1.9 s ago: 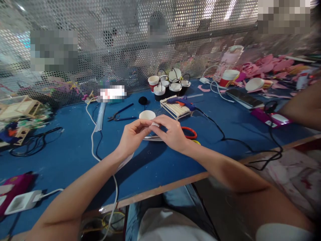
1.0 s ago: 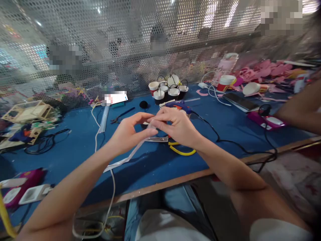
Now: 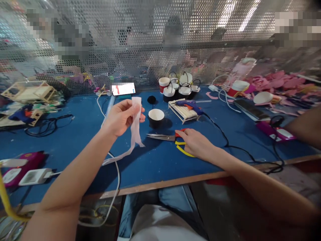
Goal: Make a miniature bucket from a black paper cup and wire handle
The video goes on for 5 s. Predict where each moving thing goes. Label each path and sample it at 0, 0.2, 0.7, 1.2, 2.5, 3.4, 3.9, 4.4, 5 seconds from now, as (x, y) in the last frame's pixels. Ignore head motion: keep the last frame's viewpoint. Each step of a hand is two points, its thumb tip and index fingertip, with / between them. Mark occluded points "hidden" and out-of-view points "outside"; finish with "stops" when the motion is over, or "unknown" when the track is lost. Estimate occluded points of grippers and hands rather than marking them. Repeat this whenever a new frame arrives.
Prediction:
white ribbon strip: (134, 129) (132, 131) (134, 132) (133, 133) (133, 140) (133, 141) (135, 142) (160, 151) (161, 156)
scissors with red and yellow handles: (174, 139) (173, 141) (181, 133) (181, 134) (177, 135) (189, 131) (178, 145) stops
left hand: (142, 105)/(138, 108) (143, 109)/(140, 112) (144, 109)/(143, 111) (145, 110)/(142, 113) (153, 122)/(150, 126) (153, 125)/(150, 130) (155, 122)/(154, 127) unknown
right hand: (188, 143)/(176, 132) (182, 149)/(175, 135) (197, 143)/(172, 135) (193, 139)/(172, 137) (189, 132)/(168, 138) (184, 137)/(181, 134) (169, 138)/(169, 129) (169, 128)/(169, 131) (171, 131)/(171, 135)

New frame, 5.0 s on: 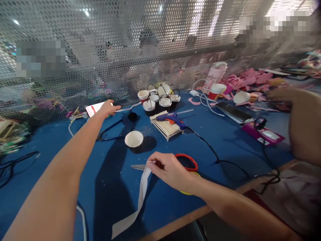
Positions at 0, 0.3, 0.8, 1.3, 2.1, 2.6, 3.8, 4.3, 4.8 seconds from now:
white ribbon strip: (141, 199) (138, 200) (97, 182) (111, 162) stops
white ribbon offcut: (128, 108) (124, 115) (124, 115) (132, 107) (143, 91) (139, 89) (150, 105) hidden hidden
left hand: (121, 104)/(116, 101) (123, 122)/(122, 115) (123, 168)/(124, 165) (129, 112)/(128, 109) (134, 80)/(135, 80) (128, 76)/(129, 77) (149, 105)/(149, 105) (133, 117)/(133, 113) (125, 164)/(123, 153)
right hand: (148, 164)/(150, 169) (149, 162)/(149, 163) (152, 157)/(149, 150) (156, 152)/(154, 151) (157, 155)/(153, 154) (156, 157)/(153, 156) (155, 157)/(152, 157) (160, 158)/(155, 162) outside

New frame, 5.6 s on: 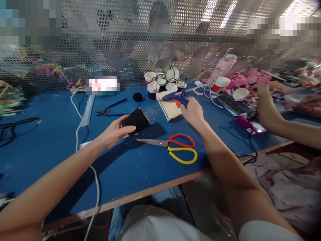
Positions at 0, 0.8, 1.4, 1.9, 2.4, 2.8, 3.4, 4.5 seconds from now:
black paper cup: (136, 122) (132, 126) stops
blue hot glue gun: (177, 98) (173, 115) (172, 123) (172, 124) (172, 124) (170, 118) stops
left hand: (136, 127)/(136, 116) (128, 119)/(130, 119) (129, 119)/(130, 123) (130, 120)/(131, 122) (129, 119)/(131, 123) (131, 122)/(132, 122) (131, 124)/(131, 120) (131, 124)/(131, 119)
right hand: (182, 105)/(185, 100) (165, 125)/(163, 125) (168, 132)/(166, 131) (171, 132)/(166, 132) (168, 134)/(165, 133) (162, 127)/(170, 132) (163, 127)/(173, 133) (163, 126)/(174, 135)

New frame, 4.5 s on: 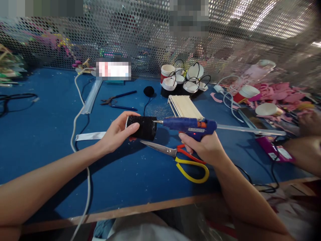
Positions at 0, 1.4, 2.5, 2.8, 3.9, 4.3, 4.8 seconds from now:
blue hot glue gun: (192, 126) (192, 131) (194, 126) (192, 130) (192, 131) (191, 130) (196, 117)
left hand: (139, 125)/(139, 118) (139, 120)/(137, 118) (143, 131)/(142, 119) (140, 124)/(138, 118) (141, 126)/(139, 118) (139, 122)/(137, 118) (141, 127)/(140, 115)
right hand: (178, 135)/(191, 148) (180, 141)/(188, 151) (180, 135)/(191, 146) (178, 139)/(190, 148) (178, 139)/(189, 147) (179, 139)/(189, 148) (187, 126)/(186, 130)

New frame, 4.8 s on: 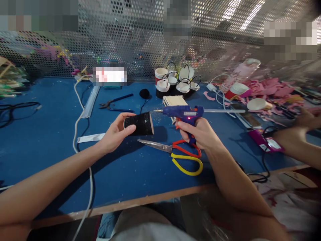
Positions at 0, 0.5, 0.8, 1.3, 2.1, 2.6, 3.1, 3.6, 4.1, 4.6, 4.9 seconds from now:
white ribbon strip: (95, 137) (95, 137) (95, 137) (112, 138) (156, 167) (159, 150) (163, 139) (161, 140) (163, 143) (160, 140) (162, 139)
black paper cup: (138, 125) (152, 119) (159, 126) (158, 125) (158, 125) (158, 125) (158, 125) (158, 125) (157, 128) (155, 132) (155, 132)
blue hot glue gun: (185, 114) (184, 100) (181, 100) (181, 103) (186, 107) stops
left hand: (136, 126)/(135, 116) (153, 130)/(150, 115) (161, 136)/(153, 120) (134, 134)/(129, 129) (151, 156)/(148, 147) (146, 137)/(145, 137) (149, 130)/(153, 124) (150, 136)/(146, 126) (148, 137)/(145, 136) stops
right hand: (178, 123)/(177, 126) (183, 102)/(187, 111) (180, 103)/(186, 108) (185, 106)/(189, 104) (159, 154)/(159, 154) (166, 142)/(166, 144) (167, 136)/(166, 139) (167, 134)/(167, 137) (166, 134)/(167, 135) (164, 136)/(165, 136) (164, 136)/(165, 137)

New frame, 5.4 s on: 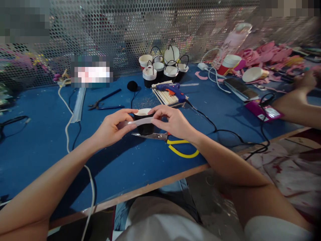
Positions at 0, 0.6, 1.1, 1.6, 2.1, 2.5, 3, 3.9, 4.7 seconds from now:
white ribbon strip: (141, 121) (142, 120) (143, 120) (144, 121) (144, 122) (143, 127) (144, 128) (143, 131) (146, 132)
black paper cup: (145, 123) (145, 123) (145, 123) (145, 123) (145, 124) (143, 125) (144, 129) (147, 136) (147, 135)
left hand: (135, 126)/(133, 126) (135, 124)/(132, 125) (136, 124)/(133, 125) (136, 123)/(133, 124) (136, 124)/(132, 125) (141, 130)/(142, 124) (141, 129)/(139, 130) (145, 137)/(142, 126) (140, 132)/(132, 135)
right hand: (153, 121)/(155, 123) (153, 120)/(155, 122) (154, 121)/(156, 122) (153, 121)/(151, 115) (153, 122)/(151, 118) (151, 127)/(148, 122) (151, 128)/(145, 119) (148, 129)/(153, 132) (153, 130)/(157, 133)

